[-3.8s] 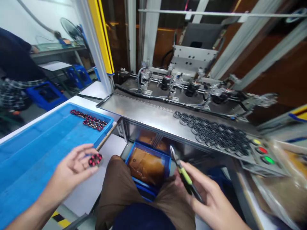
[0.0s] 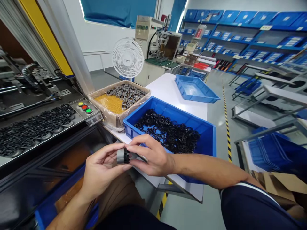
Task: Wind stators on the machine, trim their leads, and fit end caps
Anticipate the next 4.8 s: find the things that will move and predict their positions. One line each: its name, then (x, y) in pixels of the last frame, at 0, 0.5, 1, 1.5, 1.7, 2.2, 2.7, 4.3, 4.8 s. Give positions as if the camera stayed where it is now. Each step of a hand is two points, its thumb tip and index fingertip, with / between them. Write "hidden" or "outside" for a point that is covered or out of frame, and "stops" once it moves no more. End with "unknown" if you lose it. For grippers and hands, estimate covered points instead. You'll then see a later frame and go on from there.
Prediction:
silver stator core: (120, 156) (121, 162) (118, 147) (113, 153) (118, 153) (121, 159) (120, 160) outside outside
black plastic end cap: (127, 156) (127, 163) (119, 152) (109, 155) (114, 155) (118, 160) (118, 161) hidden hidden
black plastic end cap: hidden hidden hidden (150, 120) (136, 148) (127, 160) (127, 161) outside outside
left hand: (131, 165)/(125, 146) (132, 172)/(126, 150) (118, 152)/(117, 139) (119, 161)/(116, 142) (124, 161)/(123, 141) (131, 167)/(126, 146) (132, 172)/(127, 148) outside outside
right hand: (131, 161)/(128, 151) (130, 170)/(127, 157) (148, 125)/(149, 121) (146, 125)/(148, 123) (131, 154)/(138, 149) (131, 164)/(129, 153) (133, 166)/(130, 157) unknown

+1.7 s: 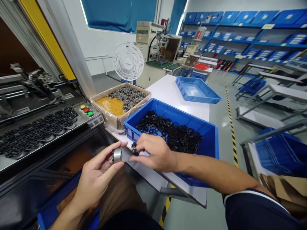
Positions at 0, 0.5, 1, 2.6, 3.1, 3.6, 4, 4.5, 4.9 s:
silver stator core: (118, 155) (120, 161) (120, 162) outside outside hidden hidden hidden outside
black plastic end cap: (113, 156) (117, 161) (117, 162) hidden hidden hidden hidden hidden hidden
black plastic end cap: (135, 149) (127, 161) (126, 162) outside outside hidden hidden hidden outside
left hand: (123, 162)/(122, 142) (131, 168)/(125, 147) (132, 173)/(126, 150) outside outside (57, 107)/(55, 99) (125, 107)/(124, 104) (130, 106)/(129, 103) (103, 133)/(104, 123)
right hand: (131, 155)/(138, 150) (130, 165)/(128, 154) (132, 167)/(128, 158) unknown

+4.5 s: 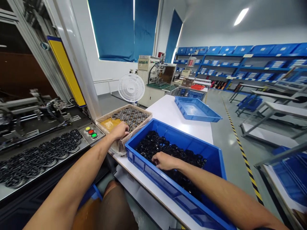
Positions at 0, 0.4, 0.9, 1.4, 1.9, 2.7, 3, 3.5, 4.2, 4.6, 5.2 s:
silver stator core: hidden (95, 161) (107, 196) (125, 198) (124, 196) (128, 191) (123, 180) (112, 187) (133, 193) (126, 185) (126, 191)
black plastic end cap: hidden (156, 156) (127, 193) (131, 197) (130, 195) (129, 192) (114, 183) (108, 185) (127, 194) (120, 187) (122, 193)
black plastic end cap: hidden hidden hidden hidden hidden hidden hidden (151, 152) (139, 193) (133, 184) (132, 192)
left hand: (132, 128)/(131, 125) (105, 160)/(106, 148) (121, 204)/(118, 177) (134, 208)/(130, 181) (134, 206)/(130, 180) (128, 202)/(129, 177) (115, 186)/(117, 169) (116, 194)/(116, 169) (136, 206)/(136, 180) (134, 197)/(128, 174) (137, 207)/(133, 178)
right hand: (157, 168)/(153, 165) (159, 156)/(155, 157) (128, 199)/(126, 191) (133, 203)/(131, 190) (132, 204)/(130, 190) (134, 188)/(133, 167) (150, 157)/(149, 152) (149, 154)/(149, 151) (141, 192)/(145, 201) (138, 189)/(133, 174) (136, 202)/(132, 184)

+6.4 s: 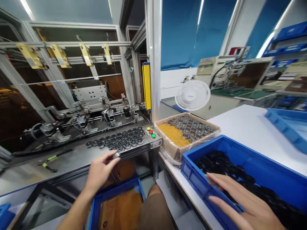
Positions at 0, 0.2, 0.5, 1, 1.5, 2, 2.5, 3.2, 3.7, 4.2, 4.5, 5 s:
silver stator core: (117, 155) (90, 151) (94, 149) stops
black plastic end cap: (118, 152) (90, 149) (94, 147) stops
silver stator core: hidden hidden hidden hidden hidden hidden (162, 175) (197, 216) (194, 215) (195, 216) (195, 217) (186, 198)
black plastic end cap: hidden hidden hidden hidden hidden hidden (207, 173) (212, 225) (206, 223) (206, 223) (206, 226) (191, 203)
left hand: (119, 158)/(118, 153) (96, 150)/(94, 149) (99, 148)/(97, 146) unknown
right hand: (213, 198)/(208, 178) (211, 191)/(206, 175) (212, 178)/(208, 169) (216, 194)/(209, 184) (235, 197)/(222, 192) (229, 197)/(226, 193) (214, 185)/(205, 180) outside/(217, 225) outside/(207, 215) outside/(208, 215) outside/(208, 217) (217, 180)/(217, 168)

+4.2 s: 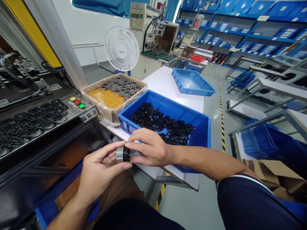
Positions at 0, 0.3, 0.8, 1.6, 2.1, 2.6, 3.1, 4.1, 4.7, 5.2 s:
silver stator core: (120, 154) (120, 155) (115, 145) (110, 149) (114, 150) (122, 153) (119, 153) (123, 158) outside outside
black plastic end cap: (127, 154) (127, 156) (120, 146) (105, 151) (109, 151) (118, 154) (115, 154) hidden hidden hidden
black plastic end cap: hidden hidden hidden (142, 122) (128, 145) (129, 153) (126, 154) (128, 160) outside outside
left hand: (132, 165)/(125, 143) (133, 166)/(127, 143) (121, 151)/(121, 135) (115, 155)/(117, 138) (123, 159)/(119, 140) (133, 163)/(128, 141) (131, 165)/(126, 142) (126, 164)/(126, 144) outside outside
right hand: (129, 163)/(126, 148) (130, 166)/(128, 149) (139, 120)/(140, 111) (143, 123)/(141, 122) (131, 142)/(126, 139) (133, 156)/(127, 148) (130, 161)/(126, 151) (129, 158)/(124, 144) (129, 151)/(120, 139) (129, 147)/(122, 139)

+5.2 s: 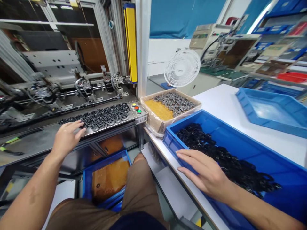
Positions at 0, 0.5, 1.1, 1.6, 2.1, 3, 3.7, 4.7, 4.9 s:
silver stator core: hidden hidden hidden (166, 132) (176, 163) (177, 166) (176, 167) (176, 167) (167, 157)
black plastic end cap: hidden hidden hidden hidden (188, 169) (184, 169) (183, 171) (180, 173) (168, 161)
left hand: (85, 127)/(85, 123) (149, 109)/(147, 101) (181, 118)/(181, 114) (170, 126)/(169, 122) (182, 176)/(181, 154) (185, 180)/(182, 157) (183, 182)/(181, 159) (180, 176)/(183, 160) (170, 165)/(171, 151)
right hand: (181, 167)/(177, 157) (192, 153)/(189, 148) (188, 154)/(187, 156) (193, 148)/(194, 149) (185, 178)/(189, 166) (186, 177)/(186, 162) (185, 181)/(186, 165) (185, 173)/(181, 156) (196, 137)/(195, 132)

